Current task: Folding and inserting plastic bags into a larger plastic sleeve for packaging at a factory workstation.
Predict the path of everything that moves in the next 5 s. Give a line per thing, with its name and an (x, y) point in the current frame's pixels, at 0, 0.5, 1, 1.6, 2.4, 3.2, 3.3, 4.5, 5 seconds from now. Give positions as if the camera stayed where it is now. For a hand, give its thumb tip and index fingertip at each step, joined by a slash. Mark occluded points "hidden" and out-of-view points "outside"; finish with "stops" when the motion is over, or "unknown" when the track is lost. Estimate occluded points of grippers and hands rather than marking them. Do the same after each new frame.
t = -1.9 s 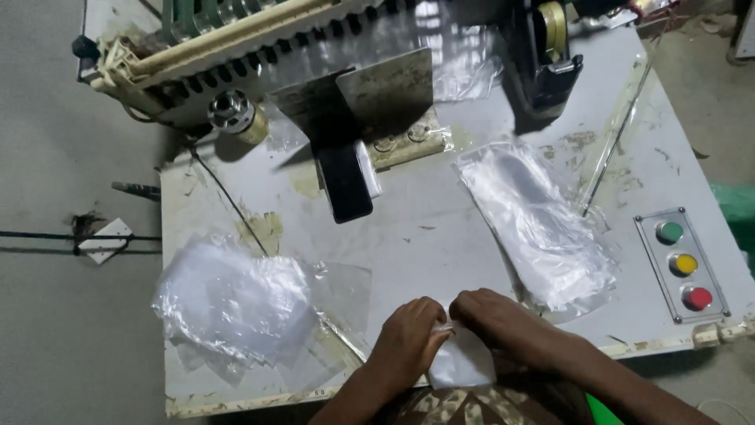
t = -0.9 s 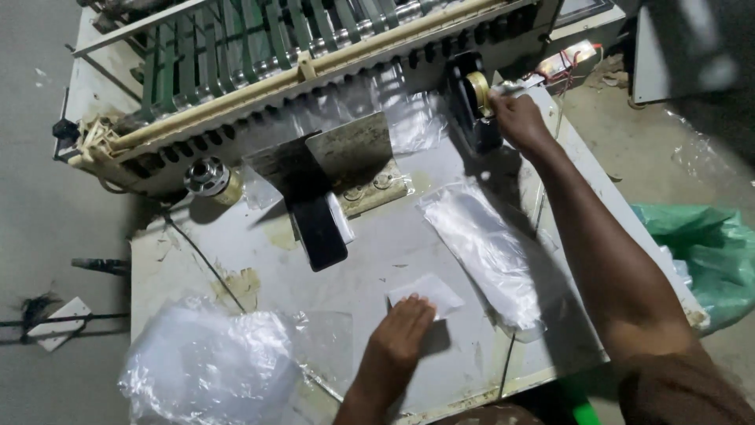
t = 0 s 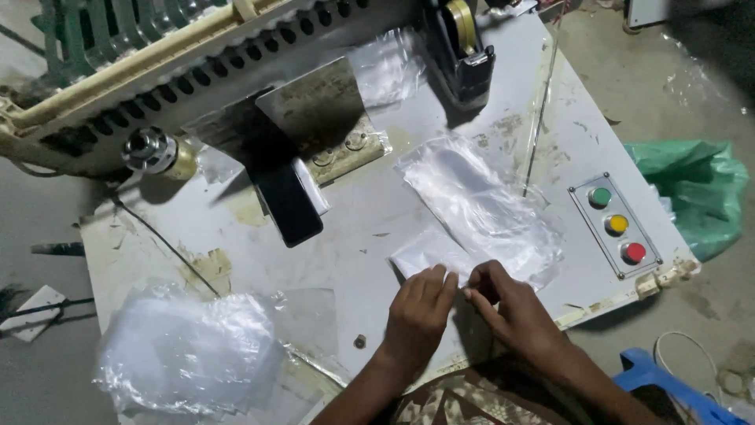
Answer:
folded plastic bag packet: (431, 260) (535, 225) stops
bundle of clear plastic bags: (481, 213) (481, 213) (470, 223) (465, 383) (418, 335) (460, 246) (484, 216) (448, 260) (377, 307)
clear plastic sleeve: hidden hidden hidden hidden hidden (187, 348) (186, 360) (384, 310) (377, 305)
left hand: (444, 284)/(454, 273) (433, 237)/(413, 222) (479, 233)/(446, 205) (430, 418)/outside (376, 343)/(361, 318) (219, 343)/(214, 352) (210, 358)/(211, 361) (357, 329)/(369, 330) (381, 291)/(385, 288)
right hand: (468, 296)/(473, 285) (479, 188)/(509, 157) (471, 220)/(463, 191) (503, 380)/(489, 372) (472, 347)/(450, 327) (492, 258)/(461, 235) (486, 246)/(469, 228) (461, 283)/(454, 268) (397, 309)/(385, 294)

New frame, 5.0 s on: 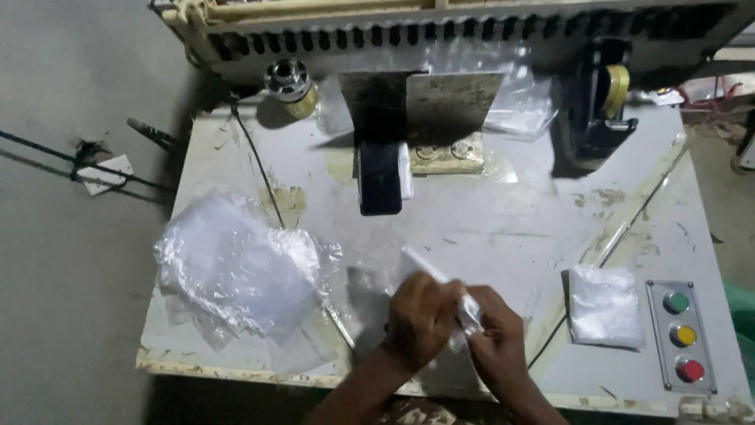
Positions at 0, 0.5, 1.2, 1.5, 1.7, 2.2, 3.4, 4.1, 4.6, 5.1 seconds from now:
bundle of clear plastic bags: (448, 301) (467, 311) (465, 298) (471, 302) (468, 324) (469, 371) (471, 275) (475, 275) (507, 275) (578, 325)
clear plastic sleeve: (442, 301) (470, 312) (467, 296) (471, 299) (469, 317) (469, 371) (471, 275) (475, 275) (507, 275) (578, 325)
left hand: (455, 289)/(458, 289) (464, 323)/(455, 283) (460, 318)/(461, 274) (453, 312)/(446, 275) (472, 320)/(454, 275) (464, 347)/(462, 331) (450, 277)/(469, 251) (455, 304)/(486, 293) (510, 300)/(533, 296) (572, 298)/(586, 288)
right hand: (458, 314)/(450, 296) (485, 309)/(481, 322) (446, 343)/(461, 290) (479, 319)/(496, 277) (478, 326)/(483, 290) (492, 379)/(471, 332) (571, 203)/(583, 161) (624, 134)/(610, 152) (528, 313)/(534, 313) (577, 351)/(572, 344)

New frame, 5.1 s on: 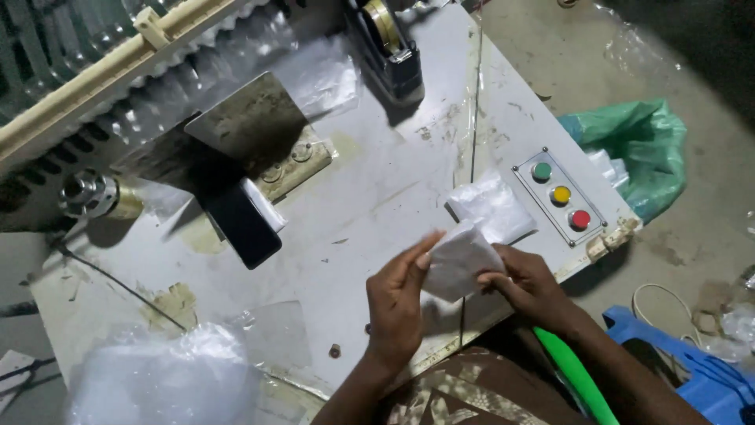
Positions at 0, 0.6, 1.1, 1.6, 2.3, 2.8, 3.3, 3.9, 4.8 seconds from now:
folded plastic bag packet: (493, 209) (463, 234) (696, 110) hidden hidden hidden hidden hidden hidden
bundle of clear plastic bags: (460, 262) (465, 240) (712, 111) hidden hidden hidden hidden hidden hidden
clear plastic sleeve: (460, 262) (465, 240) (712, 111) hidden hidden hidden hidden hidden hidden
left hand: (425, 257)/(437, 234) (457, 220)/(452, 216) (374, 217)/(385, 194) (381, 243)/(384, 230) (400, 247)/(403, 247) (401, 239)/(407, 243) (403, 239)/(407, 243) stops
right hand: (481, 276)/(477, 270) (486, 250)/(478, 232) (681, 145)/(686, 138) (572, 94)/(561, 85) (323, 31)/(313, 62) (344, 54)/(324, 70) (342, 56)/(321, 69) (346, 57)/(326, 72) (352, 57)/(330, 72)

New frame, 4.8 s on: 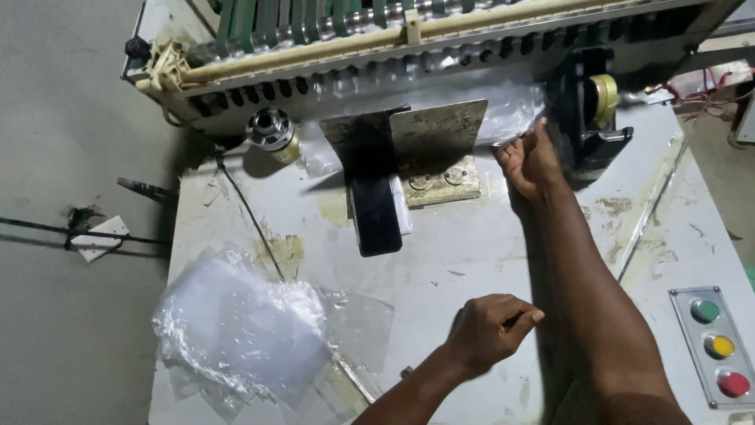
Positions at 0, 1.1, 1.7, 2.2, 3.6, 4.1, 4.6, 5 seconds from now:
stack of long clear plastic bags: (507, 112) (529, 129) (504, 324) (450, 376) (571, 284) stops
small bundle of clear plastic bags: hidden hidden hidden hidden outside outside (482, 384) (468, 369)
left hand: (537, 313)/(533, 318) (571, 208)/(521, 196) (492, 354)/(471, 348) (400, 385)/(406, 378) outside outside (460, 381)/(435, 348) (442, 355)/(437, 322)
right hand: (543, 116)/(508, 119) (553, 158)/(553, 154) (611, 317)/(563, 279) (499, 360)/(501, 364) outside outside (520, 388)/(516, 384) (479, 397)/(485, 333)

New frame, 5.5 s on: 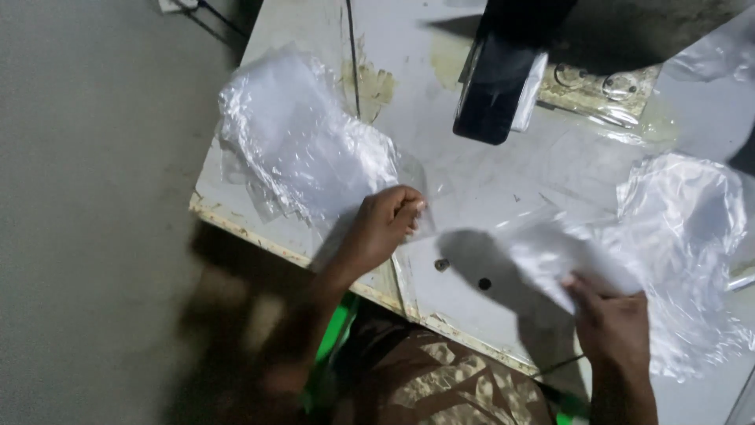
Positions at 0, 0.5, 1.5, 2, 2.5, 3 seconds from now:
small bundle of clear plastic bags: (572, 262) (508, 240) (527, 286) (525, 251) (522, 256) (529, 253)
clear plastic sleeve: (407, 195) (455, 203) (502, 241) (508, 241) (517, 254) (524, 250)
left hand: (419, 203)/(424, 209) (432, 233)/(458, 202) (464, 245)/(488, 239) (587, 304)/(585, 305) (525, 264)/(530, 211) (507, 266)/(535, 223)
right hand: (559, 275)/(578, 289) (520, 264)/(512, 242) (576, 332)/(551, 293) (556, 301)/(544, 285) (536, 254)/(524, 268) (476, 287)/(526, 237)

